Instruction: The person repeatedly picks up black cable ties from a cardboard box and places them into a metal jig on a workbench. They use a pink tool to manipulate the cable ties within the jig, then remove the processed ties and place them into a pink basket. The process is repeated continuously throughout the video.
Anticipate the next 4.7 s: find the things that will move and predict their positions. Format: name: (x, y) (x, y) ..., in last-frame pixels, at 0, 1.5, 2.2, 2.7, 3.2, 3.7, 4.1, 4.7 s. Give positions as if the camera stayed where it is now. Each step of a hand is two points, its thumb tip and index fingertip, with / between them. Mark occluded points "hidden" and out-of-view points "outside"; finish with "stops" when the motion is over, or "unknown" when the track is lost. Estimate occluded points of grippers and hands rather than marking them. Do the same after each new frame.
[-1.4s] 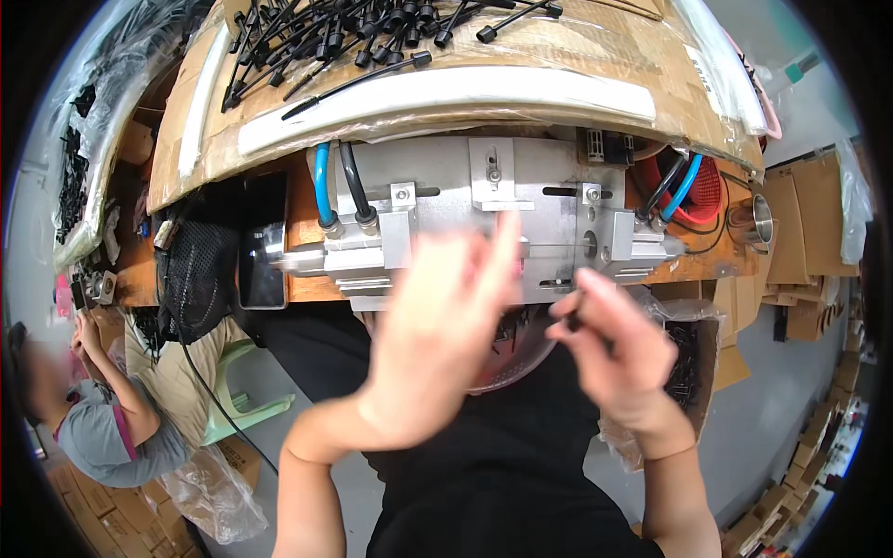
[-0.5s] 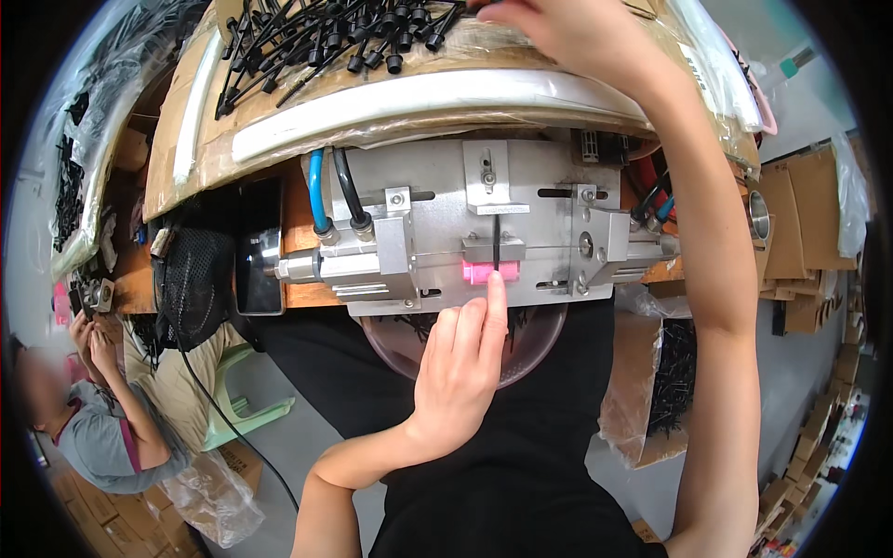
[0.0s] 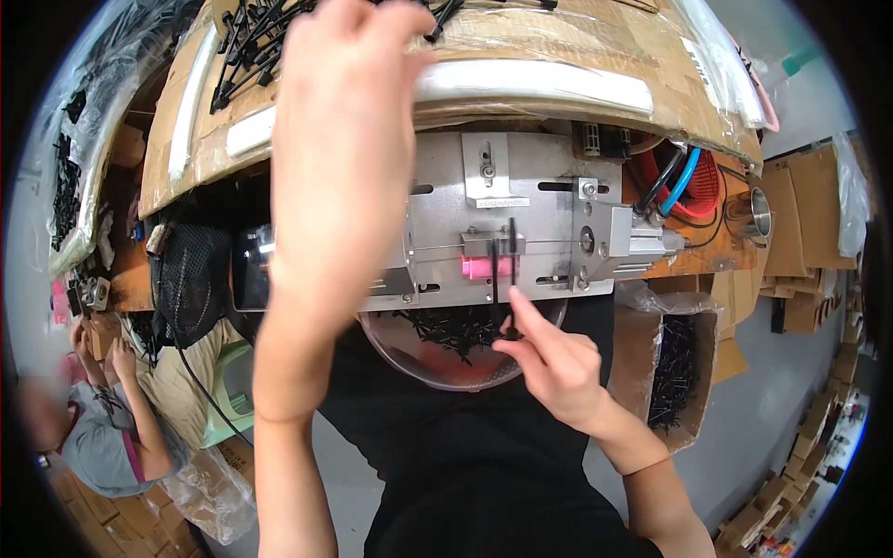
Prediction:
black cable tie: hidden outside (482, 251) (497, 239) hidden hidden hidden hidden
black cable tie: hidden (489, 1) (613, 19) (786, 115) (491, 266) (492, 264) (492, 264) hidden
black cable tie: hidden (593, 33) (593, 33) (593, 33) (593, 33) (593, 33) (646, 68) (760, 193)
black cable tie: hidden hidden hidden hidden hidden (419, 6) (455, 104) (494, 237)
left hand: (413, 50)/(430, 18) (188, 2)/outside (462, 339)/(478, 273) (481, 326)/(501, 258) outside outside (375, 40)/outside (482, 326)/(497, 259)
right hand: (500, 342)/(512, 288) (522, 15)/(524, 8) outside (762, 212)/(774, 171) (491, 325)/(492, 276) (647, 98)/(653, 73) (678, 53)/(677, 36) (687, 270)/(720, 244)

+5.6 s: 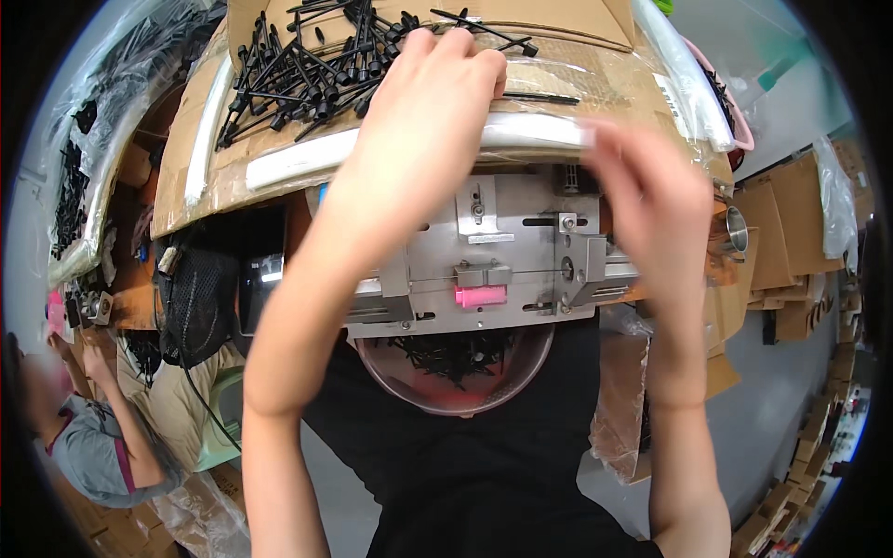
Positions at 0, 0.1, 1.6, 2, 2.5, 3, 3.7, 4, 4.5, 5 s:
black cable tie: (530, 98) (554, 92) hidden hidden hidden hidden hidden hidden hidden hidden
black cable tie: hidden hidden (494, 222) (494, 222) (500, 224) (543, 210) (689, 223) (515, 301) (492, 298) hidden
black cable tie: hidden hidden (563, 330) (490, 292) hidden hidden hidden hidden hidden hidden
black cable tie: hidden hidden hidden hidden (446, 63) (471, 151) (497, 271) (496, 307) hidden hidden
left hand: (482, 93)/(489, 83) (500, 91)/(504, 84) (465, 361)/(484, 294) (437, 376)/(454, 301) (431, 74)/(452, 58) (342, 59)/(332, 47) (477, 351)/(498, 290) (459, 362)/(468, 292) (408, 320)/(424, 245) (477, 8)/(485, 3)
right hand: (587, 154)/(587, 119) (574, 53)/(573, 40) (561, 335)/(578, 292) (486, 343)/(492, 293) (530, 190)/(524, 184) (550, 255)/(543, 229) (664, 270)/(683, 215) (498, 360)/(514, 303) (491, 339)/(494, 270) (591, 58)/(580, 46)

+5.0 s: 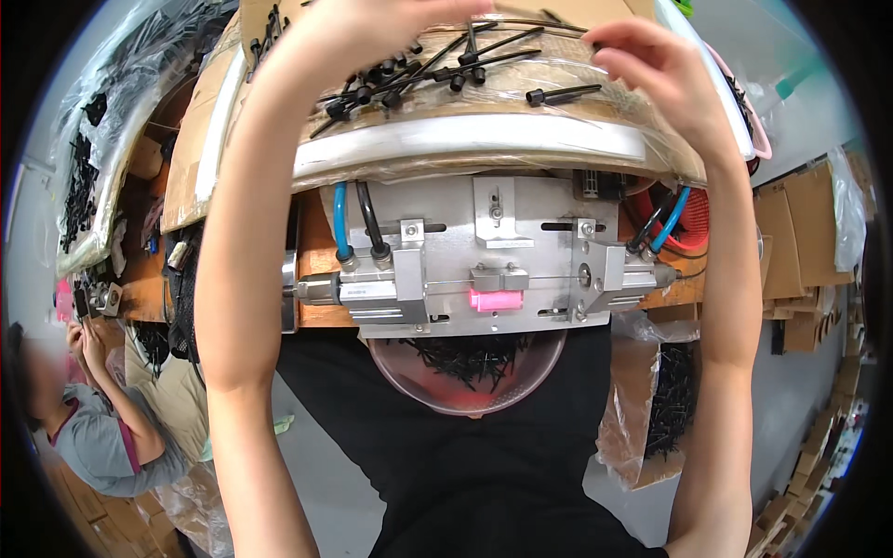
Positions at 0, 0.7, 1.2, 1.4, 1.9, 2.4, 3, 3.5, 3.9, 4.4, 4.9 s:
black cable tie: (569, 27) (748, 143) (508, 297) (503, 294) (507, 294) hidden hidden hidden hidden hidden hidden
black cable tie: hidden (503, 275) (498, 313) hidden hidden hidden hidden hidden hidden hidden hidden
black cable tie: hidden hidden hidden (476, 74) (437, 184) (502, 272) hidden hidden hidden hidden hidden
black cable tie: hidden hidden hidden hidden (501, 58) (504, 170) (500, 293) (491, 294) hidden hidden hidden
black cable tie: (562, 93) (562, 93) (562, 93) (562, 93) (562, 93) (562, 93) (562, 93) (562, 93) (562, 93) (543, 96) (471, 27)
left hand: (488, 5)/(496, 1) (485, 353)/(507, 293) (439, 88)/(472, 53) (468, 76)/(482, 63) (453, 300)/(444, 209) (490, 345)/(504, 289) (491, 81)/(480, 69) (484, 363)/(507, 317) (486, 356)/(509, 294) (457, 354)/(466, 297) (371, 327)/(368, 276)
right hand: (605, 58)/(593, 45) (769, 221)/(757, 177) (498, 353)/(508, 302) (497, 351)/(501, 296) (519, 59)/(508, 36) (722, 19)/(696, 11) (502, 352)/(498, 307) (554, 351)/(582, 295) (572, 347)/(600, 296) (560, 97)/(557, 81) (510, 46)/(500, 27)

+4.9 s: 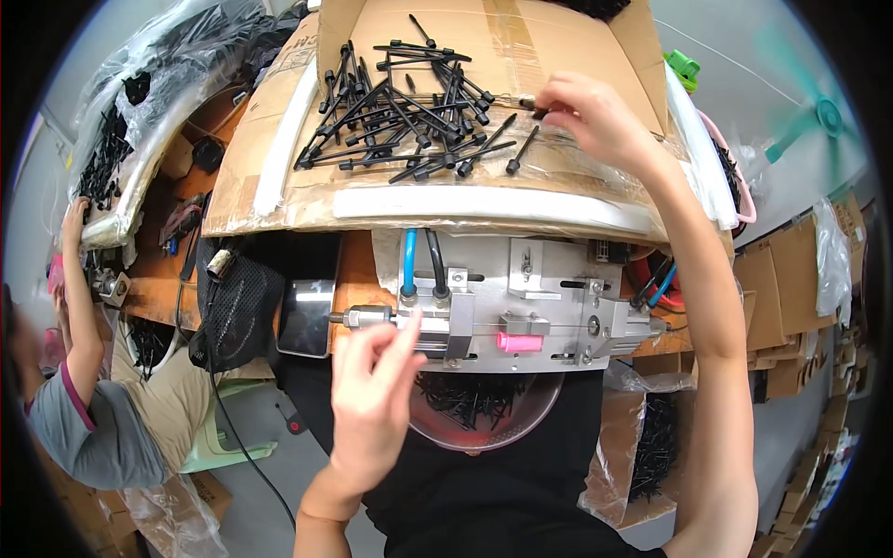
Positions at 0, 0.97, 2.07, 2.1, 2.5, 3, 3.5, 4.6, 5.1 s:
black cable tie: hidden hidden (417, 146) (420, 180) (518, 322) (513, 331) (534, 408) (556, 425) (492, 402)
black cable tie: hidden hidden hidden hidden (740, 191) (554, 342) (527, 345) hidden hidden
left hand: (409, 361)/(421, 314) (507, 144)/(522, 61) (411, 255)/(426, 196) (428, 294)/(440, 232) (511, 391)/(526, 340) (506, 407)/(522, 354) (538, 480)/(526, 432) (548, 368)/(560, 372) (481, 290)/(492, 270)
right hand: (547, 122)/(541, 104) (721, 103)/(719, 90) (623, 61)/(602, 54) (654, 61)/(625, 52) (769, 259)/(750, 218) (532, 398)/(549, 354) (523, 438)/(526, 387) (537, 461)/(530, 458) (498, 425)/(502, 411)

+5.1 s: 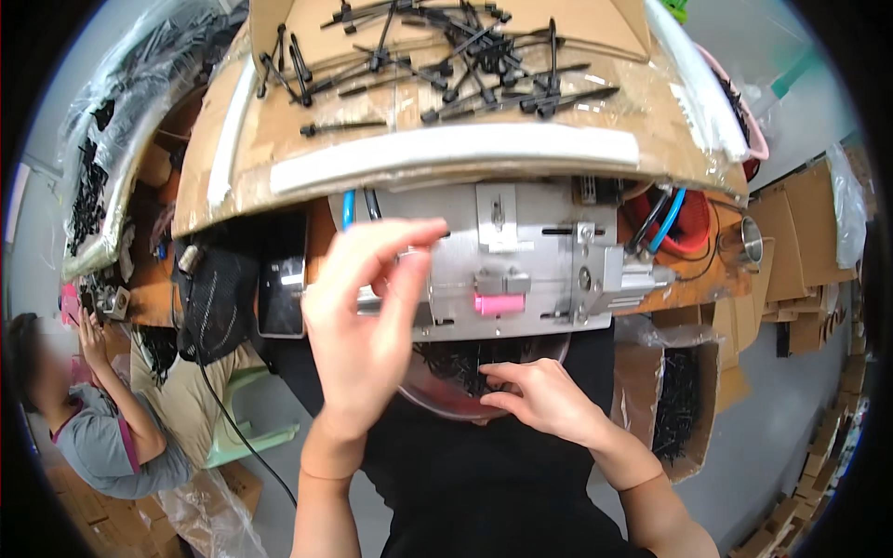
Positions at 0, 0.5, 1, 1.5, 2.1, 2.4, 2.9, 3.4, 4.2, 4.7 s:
black cable tie: (343, 127) (367, 111) (396, 93) (334, 124) (551, 174) (743, 102) hidden hidden hidden hidden
black cable tie: hidden hidden hidden hidden hidden hidden hidden hidden (307, 100) (498, 279)
black cable tie: hidden hidden hidden hidden hidden hidden hidden hidden (737, 41) (732, 146)
left hand: (419, 252)/(427, 227) (381, 135)/(388, 121) (380, 162)/(395, 79) (301, 151)/(312, 133) (521, 271)/(536, 214) (436, 104)/(453, 81) (316, 102)/(339, 69) (444, 283)/(439, 199) (319, 179)/(315, 157) (487, 355)/(500, 299)
right hand: (486, 397)/(491, 380) (530, 80)/(543, 72) outside (511, 90)/(513, 84) (563, 186)/(541, 186) (753, 89)/(739, 84) (552, 74)/(553, 58) (587, 77)/(570, 93) (760, 61)/(749, 54) (765, 257)/(742, 197)

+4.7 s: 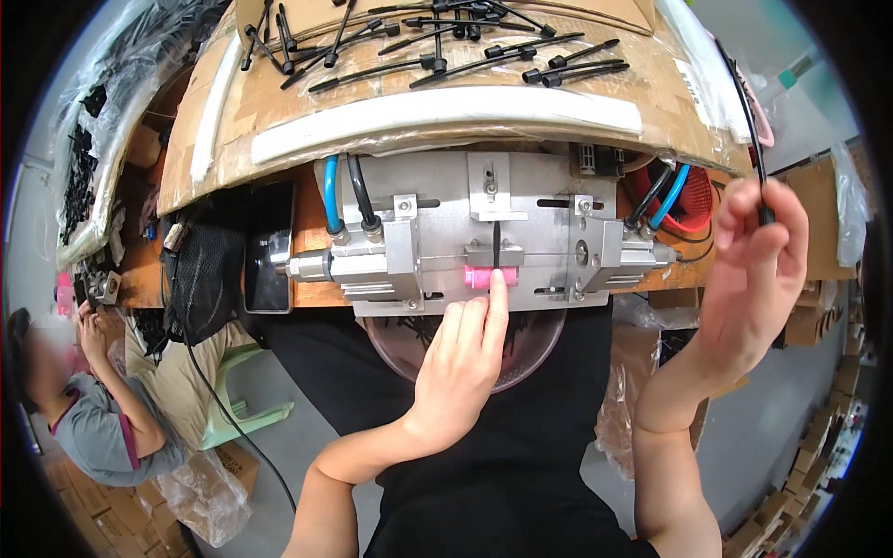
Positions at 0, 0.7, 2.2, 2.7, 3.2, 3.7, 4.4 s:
black cable tie: (749, 126) (499, 272) hidden hidden hidden hidden hidden
black cable tie: (374, 73) (404, 66) (505, 270) hidden hidden hidden hidden
black cable tie: (474, 66) (474, 66) (542, 274) (501, 269) hidden hidden hidden
black cable tie: hidden hidden hidden (358, 69) (493, 263) hidden hidden
black cable tie: hidden hidden (529, 37) (529, 37) (557, 177) (563, 313) (480, 278)
left hand: (483, 330)/(498, 272) (387, 66)/(396, 53) (396, 89)/(439, 57) (348, 74)/(367, 54) (490, 339)/(497, 285) (494, 284)/(514, 219) (423, 76)/(420, 55)
right hand: (781, 244)/(758, 180) (486, 327)/(495, 274) (522, 337)/(537, 281) (504, 328)/(494, 275) outside (552, 323)/(568, 272) (587, 160)/(577, 137)

